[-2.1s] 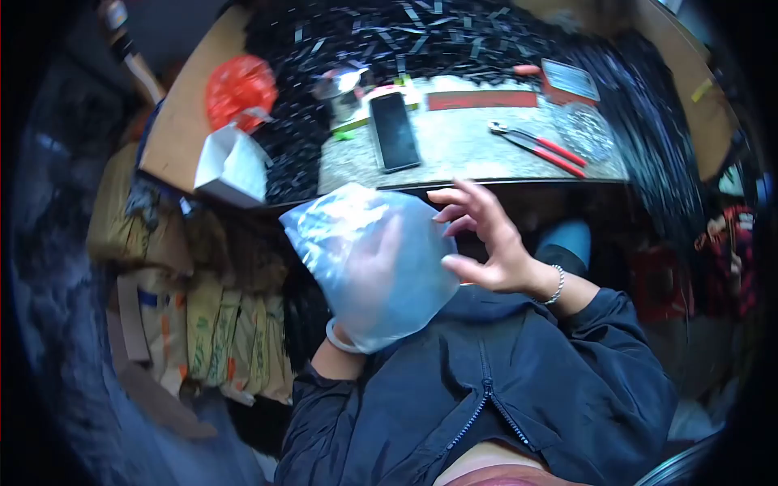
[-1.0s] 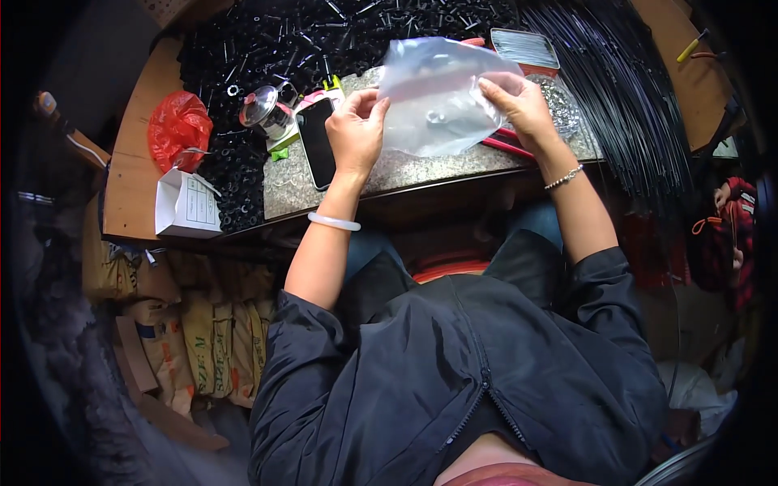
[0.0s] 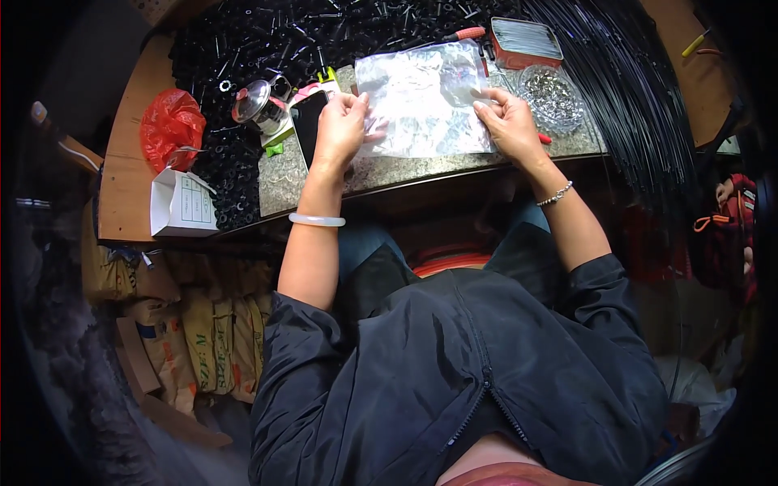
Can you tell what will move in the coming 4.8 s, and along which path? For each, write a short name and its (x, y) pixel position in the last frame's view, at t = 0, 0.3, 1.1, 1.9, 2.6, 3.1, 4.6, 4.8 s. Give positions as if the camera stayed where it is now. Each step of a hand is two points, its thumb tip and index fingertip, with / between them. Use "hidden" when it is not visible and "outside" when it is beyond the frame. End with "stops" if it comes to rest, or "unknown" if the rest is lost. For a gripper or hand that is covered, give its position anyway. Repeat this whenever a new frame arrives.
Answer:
clear plastic bag: (422, 101) (421, 104) (420, 108) (430, 104) (724, 158) (729, 226) (740, 183) (740, 183)
black and orange memory card case: hidden hidden (671, 106) (671, 106) (671, 106) (671, 106) (638, 71) (567, 53)
left hand: (369, 94)/(368, 109) (382, 113)/(397, 97) (426, 118)/(415, 102) (416, 126)/(408, 110) (429, 100)/(428, 87) (483, 133)/(480, 123) (462, 161)/(458, 151) (449, 159)/(443, 151)
right hand: (474, 106)/(474, 97) (477, 101)/(467, 94) (466, 107)/(457, 100) (470, 107)/(462, 100) (710, 202)/(714, 193) (711, 241)/(716, 234) (676, 101)/(664, 94) (620, 90)/(599, 78)

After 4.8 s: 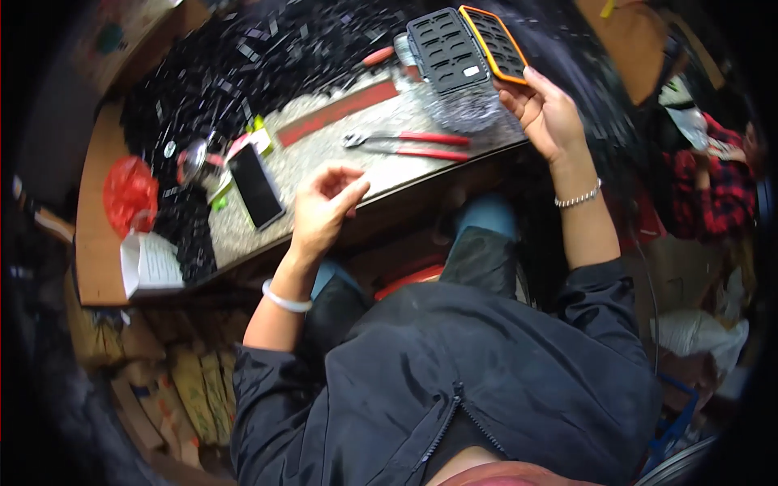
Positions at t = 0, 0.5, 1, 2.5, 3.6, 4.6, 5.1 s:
black and orange memory card case: (468, 49) (363, 157) stops
left hand: (365, 182)/(360, 175) (340, 176)/(331, 172) (344, 189)/(337, 187) (342, 209)/(327, 189) (342, 207)/(334, 191) stops
right hand: (531, 70)/(507, 64) (403, 170)/(401, 165) (402, 178)/(415, 161) (402, 179)/(413, 162) (401, 180)/(411, 165) (400, 179)/(411, 165) (401, 180)/(404, 166)

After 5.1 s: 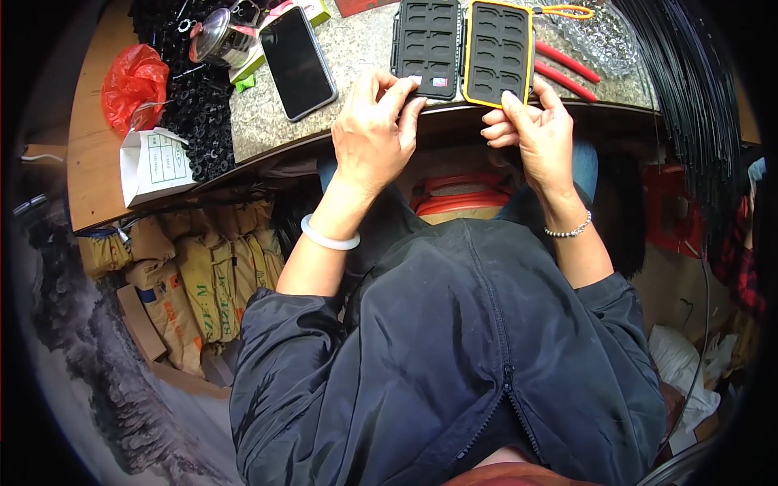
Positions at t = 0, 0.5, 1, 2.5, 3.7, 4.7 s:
black and orange memory card case: (462, 51) (464, 50) (463, 49) (478, 71) (149, 291) (127, 303)
left hand: (417, 102)/(413, 83) (414, 81)/(410, 74) (411, 101)/(417, 83) (482, 131)/(426, 45) (143, 317)/(152, 299) (152, 344)/(145, 336)
right hand: (505, 95)/(506, 78) (506, 94)/(500, 81) (506, 94)/(500, 81) (481, 131)/(504, 56) (340, 173)/(328, 149) (347, 161)/(347, 150)

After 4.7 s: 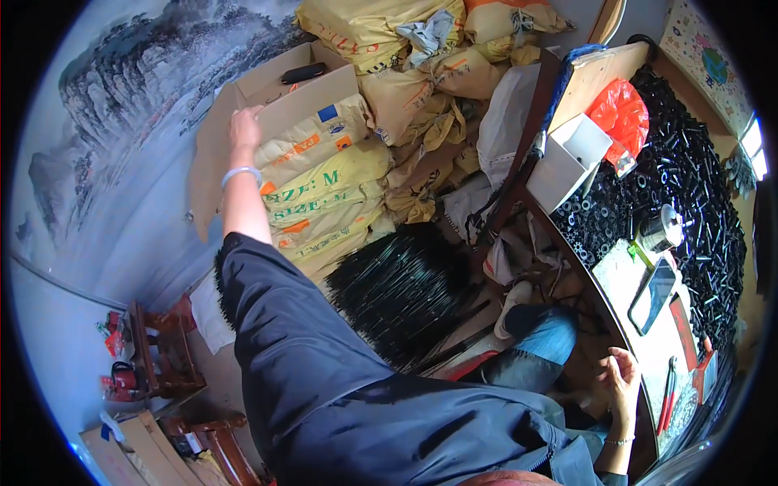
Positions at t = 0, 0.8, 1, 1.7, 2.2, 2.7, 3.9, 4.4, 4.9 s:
left hand: (252, 120)/(259, 105) (436, 81)/(429, 38) (400, 92)/(365, 35) (625, 188)/(649, 158) (637, 372)/(661, 347) (637, 390)/(648, 363) (620, 380)/(644, 363) (615, 384)/(638, 368) (613, 389)/(636, 372)
right hand: (611, 357)/(611, 349) (627, 399)/(629, 388) (651, 426)/(656, 418) unknown

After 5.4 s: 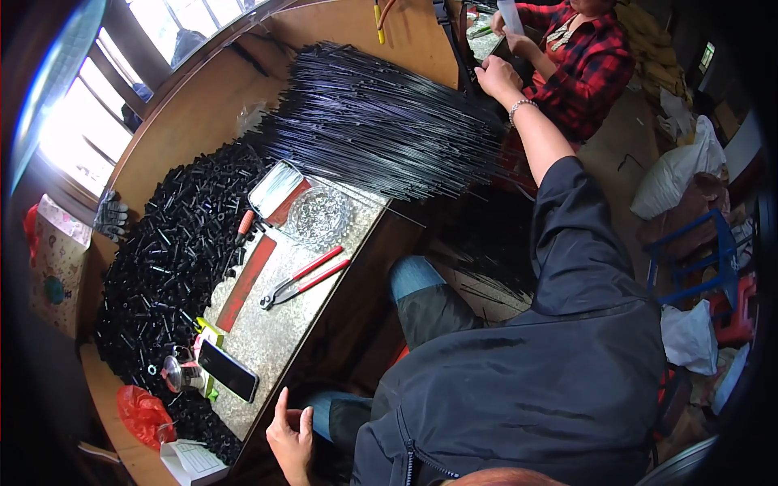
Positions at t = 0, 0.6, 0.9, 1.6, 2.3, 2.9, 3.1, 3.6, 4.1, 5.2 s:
clear plastic bag: (511, 17) (511, 17) (511, 17) (511, 17) (511, 17) (525, 46) (524, 57) outside (230, 370) hidden
left hand: (310, 412)/(286, 389) (312, 409)/(288, 387) (313, 406)/(289, 385) (321, 401)/(297, 378) (328, 387)/(306, 365) (336, 384)/(314, 359) (336, 381)/(314, 357) (337, 375)/(312, 347) (226, 420)/(208, 393) unknown
right hand: (476, 69)/(485, 69) (491, 61)/(507, 51) (495, 57)/(531, 50) (501, 58)/(542, 55) (508, 58)/(530, 59) (512, 60)/(528, 57) (516, 78)/(519, 79) outside/(455, 11) (256, 398)/(206, 351) (284, 434)/(279, 432)

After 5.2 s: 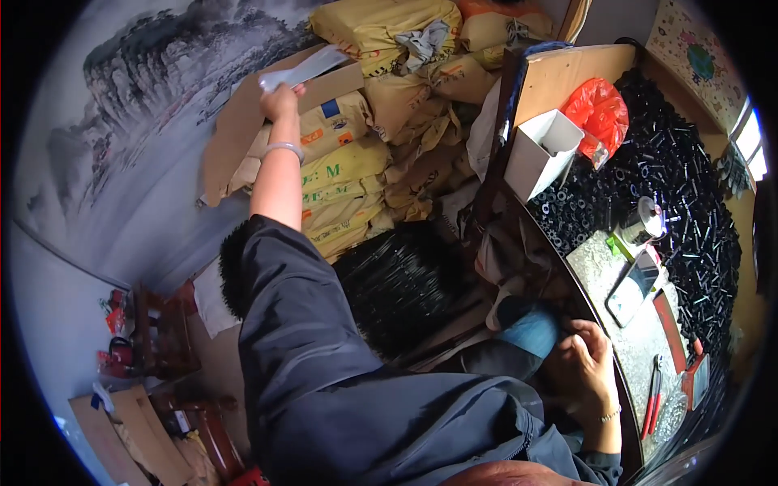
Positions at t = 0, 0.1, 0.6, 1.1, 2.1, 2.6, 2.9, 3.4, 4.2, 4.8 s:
bunch of thin black rods: hidden hidden hidden hidden hidden hidden hidden hidden (700, 368) (687, 388)
left hand: (285, 78)/(288, 77) (278, 78)/(280, 79) (306, 106)/(297, 93) (377, 120)/(370, 103) (600, 411)/(610, 414) (598, 407)/(607, 409) (605, 416)/(615, 419) (692, 438)/(735, 364) (712, 359)/(726, 345) (714, 366)/(722, 348)
right hand: (574, 337)/(572, 324) (578, 346)/(577, 335) (577, 357)/(575, 351) (581, 377)/(579, 369) (679, 462)/(680, 463) unknown

